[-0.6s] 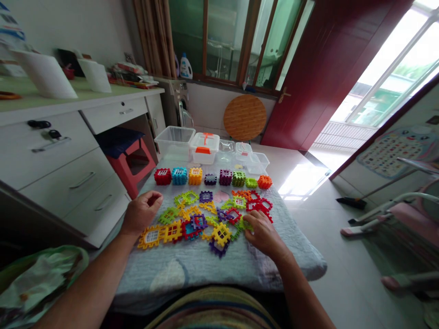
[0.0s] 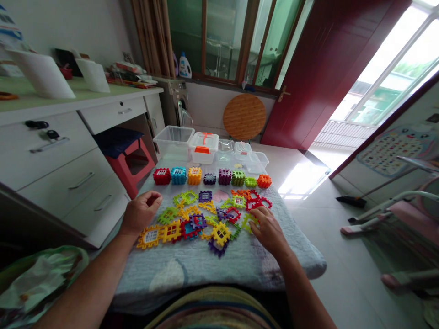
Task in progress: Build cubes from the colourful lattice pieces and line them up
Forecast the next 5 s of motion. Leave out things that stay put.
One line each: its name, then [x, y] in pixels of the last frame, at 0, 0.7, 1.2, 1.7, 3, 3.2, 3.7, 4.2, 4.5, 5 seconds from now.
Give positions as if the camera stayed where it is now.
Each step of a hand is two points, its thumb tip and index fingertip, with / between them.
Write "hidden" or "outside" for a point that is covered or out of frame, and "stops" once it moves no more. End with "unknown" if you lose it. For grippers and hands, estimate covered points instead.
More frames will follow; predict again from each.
lime green lattice piece: [250, 222] [247, 206] [239, 199] [238, 200] [254, 173] [253, 176] [249, 178] stops
left hand: [161, 199]/[160, 200] [161, 199]/[160, 200] [161, 199]/[160, 200] [161, 199]/[159, 200] [161, 200]/[160, 201] [161, 200]/[160, 200] [161, 199]/[160, 200] [161, 199]/[160, 200] [167, 202]/[165, 202] [171, 206]/[169, 205]
right hand: [251, 221]/[247, 215] [245, 211]/[243, 201] [238, 206]/[236, 195] [238, 208]/[237, 196] [255, 179]/[253, 169] [254, 182]/[251, 173] [253, 184]/[249, 175] [253, 179]/[251, 169] [239, 194]/[234, 191] [228, 211]/[223, 205]

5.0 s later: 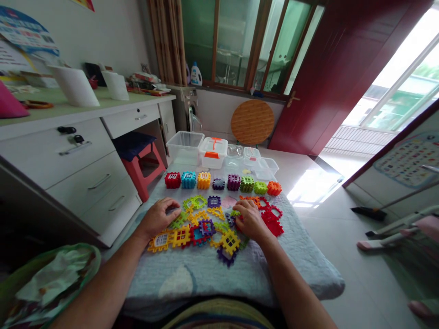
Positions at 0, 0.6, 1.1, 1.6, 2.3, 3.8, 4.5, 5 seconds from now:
dark purple lattice pieces: [214, 201] [214, 201] [214, 201] [214, 201] [214, 201] [219, 214] [219, 212] [216, 214]
right hand: [238, 218]/[232, 212] [233, 220]/[231, 213] [232, 211]/[227, 207] [208, 241]/[205, 221] [222, 203]/[218, 199] [232, 213]/[225, 211] [219, 219]/[217, 206] [214, 224]/[211, 208]

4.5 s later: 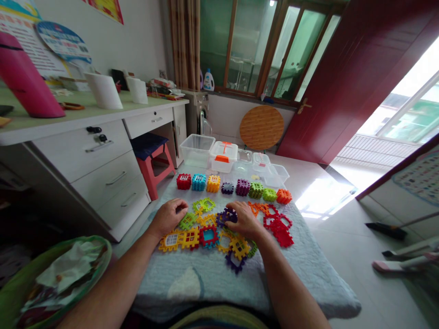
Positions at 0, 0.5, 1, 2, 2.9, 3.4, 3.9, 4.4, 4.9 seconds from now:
dark purple lattice pieces: [227, 217] [224, 219] [224, 219] [252, 183] [234, 182] [226, 184] stops
left hand: [188, 209]/[187, 211] [187, 209]/[187, 211] [188, 209]/[187, 210] [188, 209]/[188, 210] [188, 210]/[188, 211] [187, 209]/[188, 210] [188, 210]/[188, 210] [188, 211]/[187, 211] [194, 209]/[193, 203]
right hand: [227, 223]/[226, 210] [222, 229]/[220, 212] [222, 229]/[220, 212] [251, 190]/[248, 177] [234, 188]/[231, 177] [229, 189]/[224, 178] [231, 189]/[227, 178] [241, 219]/[238, 215] [240, 219]/[237, 218]

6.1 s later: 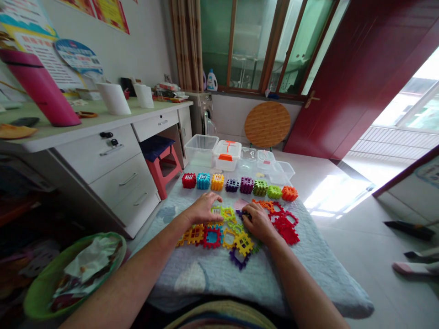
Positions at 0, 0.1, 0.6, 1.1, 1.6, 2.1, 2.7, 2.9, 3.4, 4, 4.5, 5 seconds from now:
lime green lattice frames: [217, 211] [218, 211] [226, 212] [230, 213] [228, 213] [228, 208] [228, 210] [227, 211] [226, 211] [275, 189] stops
left hand: [221, 220]/[222, 203] [220, 220]/[222, 204] [220, 211]/[223, 207] [231, 210]/[235, 201] [202, 200]/[201, 198] stops
right hand: [244, 216]/[242, 215] [244, 216]/[242, 215] [245, 217]/[242, 216] [245, 217]/[242, 216] [232, 220]/[224, 204] [231, 214]/[223, 199] [229, 219]/[222, 201] [228, 219]/[221, 201] [226, 221]/[220, 202] [277, 194]/[273, 183] [278, 195]/[270, 183] [274, 195]/[269, 186]

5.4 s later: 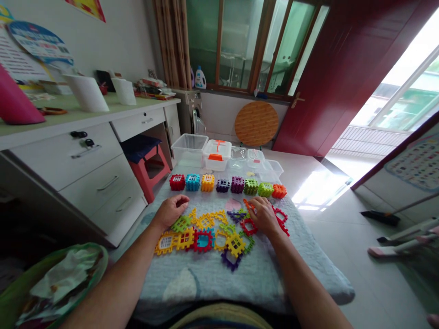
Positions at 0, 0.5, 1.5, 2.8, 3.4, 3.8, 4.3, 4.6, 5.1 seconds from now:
yellow lattice pieces: [235, 244] [235, 244] [235, 244] [225, 218] [229, 217] [230, 218] [231, 219] [231, 219] [210, 182]
left hand: [189, 204]/[189, 203] [188, 205]/[189, 204] [208, 222]/[211, 216] [216, 225]/[216, 207] [226, 223]/[232, 201] [233, 224]/[235, 205] [234, 224]/[237, 205] [232, 224]/[239, 205] [209, 191]/[216, 174]
right hand: [249, 209]/[246, 206] [248, 209]/[246, 210] [248, 209]/[245, 209] [235, 213]/[233, 206] [244, 211]/[239, 209] [244, 211]/[240, 210] stops

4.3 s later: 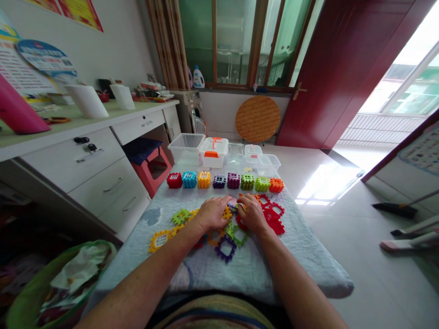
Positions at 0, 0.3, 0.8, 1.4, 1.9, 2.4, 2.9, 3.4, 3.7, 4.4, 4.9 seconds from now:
yellow lattice pieces: [226, 214] [227, 213] [204, 178] stops
lime green lattice piece: [181, 218] [181, 218] [181, 218] [181, 218] [181, 218] [181, 218] [181, 218] [193, 206] [195, 205] [225, 209] [236, 201]
yellow window lattice piece: [178, 234] [178, 234] [178, 234] [178, 234] [178, 234] [180, 233] [189, 225] [196, 224] [196, 224] [196, 224] hidden
left hand: [229, 219]/[233, 200] [228, 219]/[234, 200] [204, 187]/[210, 170] [203, 179]/[214, 164] [203, 180]/[215, 165] [177, 239]/[189, 209] [183, 232]/[189, 220] [192, 214]/[193, 202] [195, 206]/[199, 201] [208, 202]/[212, 196] [205, 213]/[209, 208]
right hand: [240, 205]/[236, 205] [240, 205]/[235, 206] [239, 206]/[236, 207] [240, 206]/[236, 207] [240, 205]/[237, 207] [239, 206]/[236, 208] [239, 207]/[236, 209] [239, 206]/[236, 209] [239, 207]/[234, 208] [228, 217]/[225, 199] [235, 206]/[237, 192]

